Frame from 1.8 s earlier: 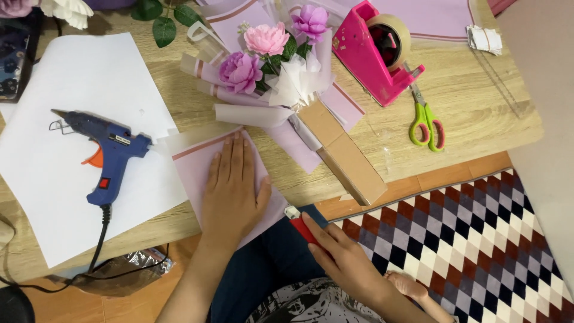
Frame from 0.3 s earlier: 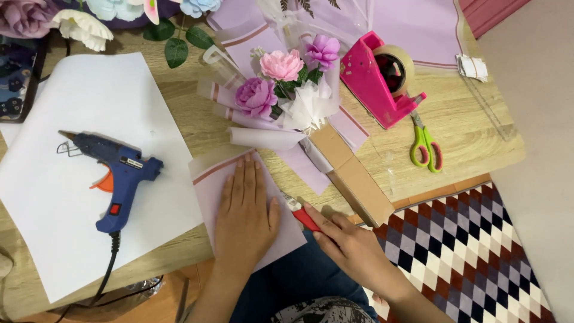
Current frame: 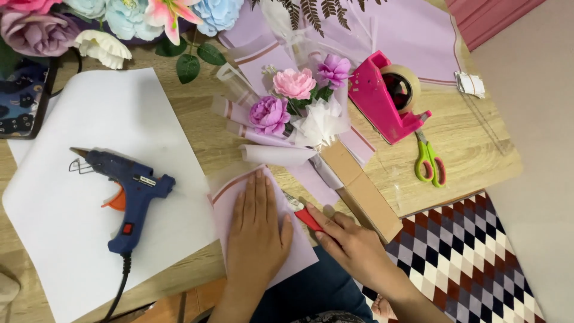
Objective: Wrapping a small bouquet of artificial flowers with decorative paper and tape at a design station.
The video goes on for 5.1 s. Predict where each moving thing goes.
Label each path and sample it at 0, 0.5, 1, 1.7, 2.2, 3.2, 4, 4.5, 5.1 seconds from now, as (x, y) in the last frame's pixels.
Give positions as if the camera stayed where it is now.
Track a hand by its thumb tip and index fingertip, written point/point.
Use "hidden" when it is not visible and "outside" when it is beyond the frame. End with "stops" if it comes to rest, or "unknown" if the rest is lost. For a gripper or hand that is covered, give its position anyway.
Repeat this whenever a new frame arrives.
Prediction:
red utility knife: (305, 215) (288, 188) (305, 198) (371, 146) (376, 158) stops
lilac wrapping paper piece: (262, 224) (260, 225) (259, 226) (237, 195) (239, 196) (199, 274) (241, 258) (245, 246) (275, 233)
lilac wrapping paper piece: hidden hidden hidden (268, 259) (268, 259) (282, 213) (325, 258) stops
left hand: (286, 214)/(268, 178) (284, 213)/(265, 177) (289, 213)/(267, 177) (251, 171)/(250, 154) (224, 222)/(180, 194) (189, 299)/(166, 286) (229, 285)/(191, 253) (243, 278)/(212, 260) (284, 276)/(256, 241)
right hand: (320, 236)/(311, 204) (300, 209)/(293, 178) (304, 225)/(307, 178) (377, 159)/(383, 154) (381, 198)/(377, 185) (284, 252)/(277, 213) (277, 265)/(278, 224) (297, 252)/(294, 223) (309, 261)/(298, 244)

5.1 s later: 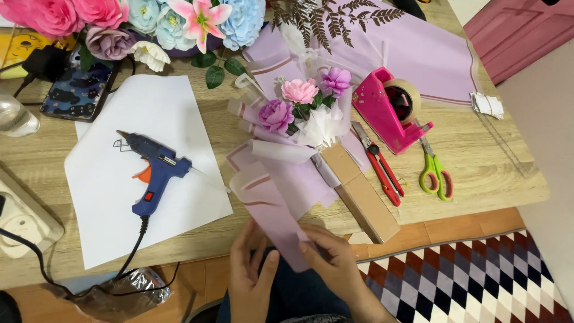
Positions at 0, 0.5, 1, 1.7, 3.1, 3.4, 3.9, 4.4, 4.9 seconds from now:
lilac wrapping paper piece: (272, 215) (282, 233) (274, 242) (270, 223) (290, 260) (298, 227) (293, 222) (294, 245) (274, 207)
left hand: (274, 253)/(254, 221) (282, 248)/(281, 236) (245, 233)/(252, 224) (277, 241)/(276, 228) (280, 252)/(283, 239) (296, 245)/(295, 238) (291, 237)/(288, 231) (270, 261)/(252, 202) (231, 236)/(228, 225)
right hand: (300, 245)/(292, 228) (307, 242)/(310, 219) (306, 243)/(302, 228) (302, 234)/(302, 221) (314, 238)/(308, 234) (307, 232)/(303, 227) (306, 233)/(304, 227) (318, 240)/(309, 239) (340, 213)/(331, 183)

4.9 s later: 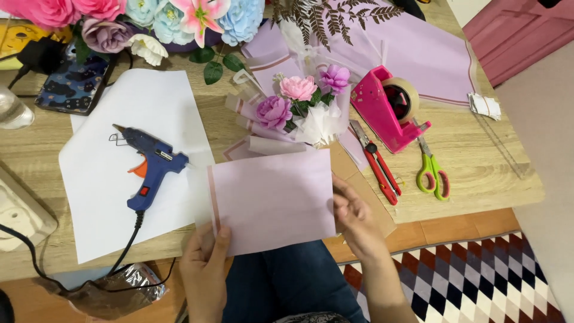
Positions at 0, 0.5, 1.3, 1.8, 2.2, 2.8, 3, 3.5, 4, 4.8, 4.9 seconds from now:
lilac wrapping paper piece: (269, 202) (280, 198) (261, 226) (260, 214) (255, 227) (279, 220) (278, 225) (278, 229) (278, 235) (278, 227) (278, 227)
left hand: (226, 230)/(222, 220) (267, 245)/(263, 222) (270, 251)/(257, 221) (265, 254)/(239, 231) (278, 257)/(263, 227) (266, 236)/(266, 226) (275, 236)/(260, 228) (269, 234)/(261, 219) (266, 233)/(250, 210) (274, 234)/(268, 220) (273, 234)/(261, 217)
right hand: (335, 207)/(327, 178) (305, 221)/(303, 205) (287, 241)/(281, 224) (283, 239)/(272, 215) (269, 252)/(262, 227) (298, 234)/(303, 208) (302, 230)/(305, 212) (302, 241)/(304, 224) (311, 233)/(309, 237) (310, 231)/(311, 217) (310, 232)/(312, 217)

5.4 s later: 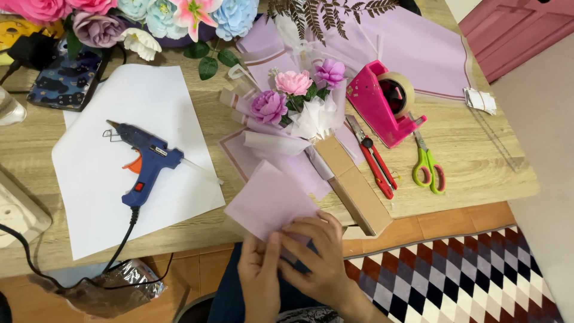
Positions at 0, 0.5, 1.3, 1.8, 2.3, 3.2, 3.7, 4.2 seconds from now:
small wrapped bouquet with cardboard handle: (315, 122) (315, 122) (316, 123) (328, 150) (338, 188) (365, 182) (355, 191) (359, 182)
lilac wrapping paper piece: (271, 205) (286, 224) (260, 204) (262, 203) (263, 211) (288, 188) (281, 211) (282, 198)
left hand: (278, 239)/(272, 221) (279, 241)/(274, 223) (253, 221)/(246, 210) (267, 217)/(276, 228) (284, 230)/(287, 213) (299, 222)/(302, 205) (304, 229)/(300, 231) (264, 221)/(290, 205)
right hand: (281, 253)/(278, 236) (307, 230)/(308, 216) (329, 183)/(349, 143) (307, 231)/(352, 199) (304, 239)/(321, 219) (326, 232)/(329, 215) (318, 236)/(323, 223) (321, 233)/(328, 203)

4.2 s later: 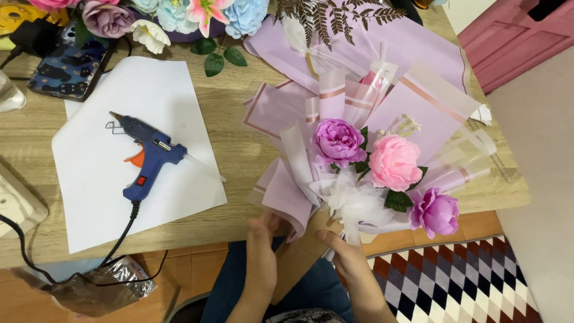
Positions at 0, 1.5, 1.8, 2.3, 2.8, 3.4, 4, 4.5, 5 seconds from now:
small wrapped bouquet with cardboard handle: (359, 184) (383, 163) (364, 147) (393, 185) (351, 158) (341, 156) stops
lilac wrapping paper piece: (283, 196) (292, 190) (241, 176) (299, 191) (280, 206) (298, 225) (328, 232) (330, 234) (344, 238)
left hand: (266, 218)/(291, 204) (269, 195)/(271, 187) (245, 203)/(232, 188) (298, 218)/(276, 203) (261, 216)/(267, 224) (267, 227)/(280, 221) (299, 243)/(318, 217) (307, 249)/(320, 219) (317, 246)/(323, 224)
right hand: (319, 233)/(327, 204) (366, 202)/(370, 201) (350, 189)/(352, 179) (361, 214)/(350, 198) (343, 190)/(344, 185) (342, 181)/(359, 200) (343, 228)/(345, 213) (366, 224)/(367, 217) (388, 212)/(384, 208)

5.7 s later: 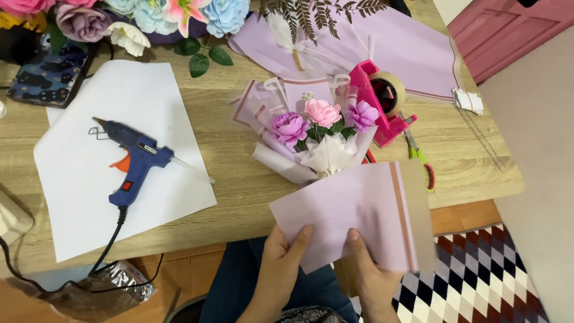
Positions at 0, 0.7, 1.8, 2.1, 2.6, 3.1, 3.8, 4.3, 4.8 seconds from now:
small wrapped bouquet with cardboard handle: (328, 154) (328, 154) (328, 154) (328, 154) (327, 153) (394, 173) (375, 206) (381, 243) (374, 216)
lilac wrapping paper piece: (352, 218) (312, 224) (324, 199) (291, 203) (250, 208) (248, 205) (285, 207) (305, 216) (299, 211)
left hand: (308, 227)/(306, 206) (302, 227)/(308, 216) (320, 257)/(296, 216) (290, 236)/(282, 217) (235, 224)/(239, 212) (231, 221)/(232, 203) (271, 228)/(273, 210) (300, 239)/(306, 222) (297, 234)/(291, 213)
right hand: (352, 233)/(380, 211) (351, 249)/(352, 200) (342, 224)/(345, 218) (295, 255)/(288, 233) (322, 206)/(348, 187) (356, 220)/(363, 203) (339, 238)/(333, 221) (332, 246)/(324, 238) (335, 240)/(326, 227)

